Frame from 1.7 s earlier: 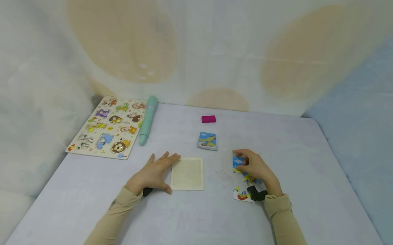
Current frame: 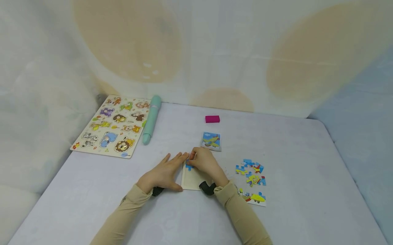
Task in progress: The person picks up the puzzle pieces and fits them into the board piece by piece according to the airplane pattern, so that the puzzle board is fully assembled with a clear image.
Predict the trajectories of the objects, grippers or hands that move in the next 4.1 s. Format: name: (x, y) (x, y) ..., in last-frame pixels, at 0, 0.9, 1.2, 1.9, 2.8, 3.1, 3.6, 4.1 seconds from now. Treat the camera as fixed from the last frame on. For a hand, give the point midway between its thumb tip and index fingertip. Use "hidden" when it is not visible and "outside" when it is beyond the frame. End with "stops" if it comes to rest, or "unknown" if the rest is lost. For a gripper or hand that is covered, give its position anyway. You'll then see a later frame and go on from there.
blue sky edge puzzle piece: (248, 163) (249, 163) (249, 162) (214, 155) (197, 163) stops
right hand: (190, 162) (250, 160) (249, 160) (213, 156) (201, 162) (200, 164) (202, 162) (258, 165)

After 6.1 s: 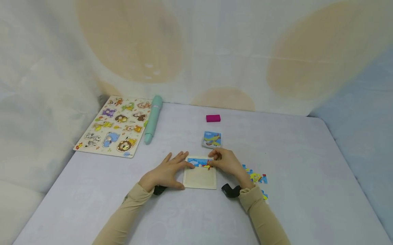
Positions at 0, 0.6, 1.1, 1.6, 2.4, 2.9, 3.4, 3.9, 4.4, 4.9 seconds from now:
blue and yellow edge puzzle piece: (241, 168) (241, 168) (241, 168) (241, 168) (233, 162) (205, 165) (192, 170) stops
right hand: (210, 160) (228, 154) (245, 160) (243, 168) (235, 161) (208, 163) (195, 168) (193, 168) (194, 170) (204, 160)

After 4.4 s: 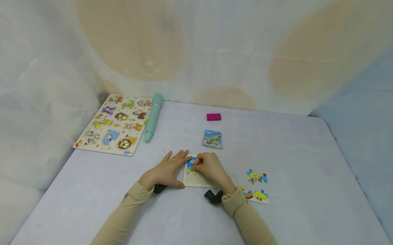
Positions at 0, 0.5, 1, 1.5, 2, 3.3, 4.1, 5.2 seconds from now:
yellow fuselage center puzzle piece: (254, 176) (254, 176) (254, 176) (254, 176) (254, 175) (210, 168) (200, 171) (200, 171)
right hand: (194, 169) (204, 159) (233, 154) (249, 162) (252, 175) (212, 163) (202, 164) (265, 175)

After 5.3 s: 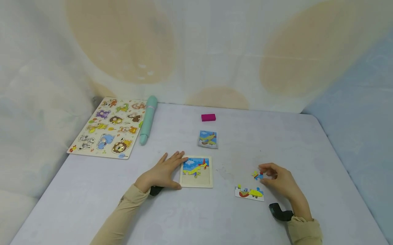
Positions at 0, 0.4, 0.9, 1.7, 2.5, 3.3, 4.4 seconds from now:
blue and red wingtip puzzle piece: (258, 176) (255, 172) (219, 166) (205, 171) stops
red airplane nose puzzle piece: (240, 192) (240, 192) (240, 192) hidden hidden (240, 191) (216, 171)
right hand: (260, 173) (257, 171) (224, 164) (206, 170) (210, 163) (241, 187) (216, 169)

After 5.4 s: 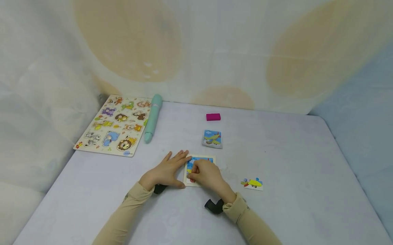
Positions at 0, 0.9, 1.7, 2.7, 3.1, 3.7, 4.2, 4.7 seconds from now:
yellow and white edge puzzle piece: (249, 183) (249, 183) (246, 178) (199, 177) stops
yellow wing corner puzzle piece: (258, 184) (258, 184) (258, 184) (258, 184) (258, 184) (258, 184) (254, 183) (251, 176)
right hand: (192, 176) (249, 176) (249, 179) (203, 178) (202, 176) (239, 167) (253, 182) (249, 174)

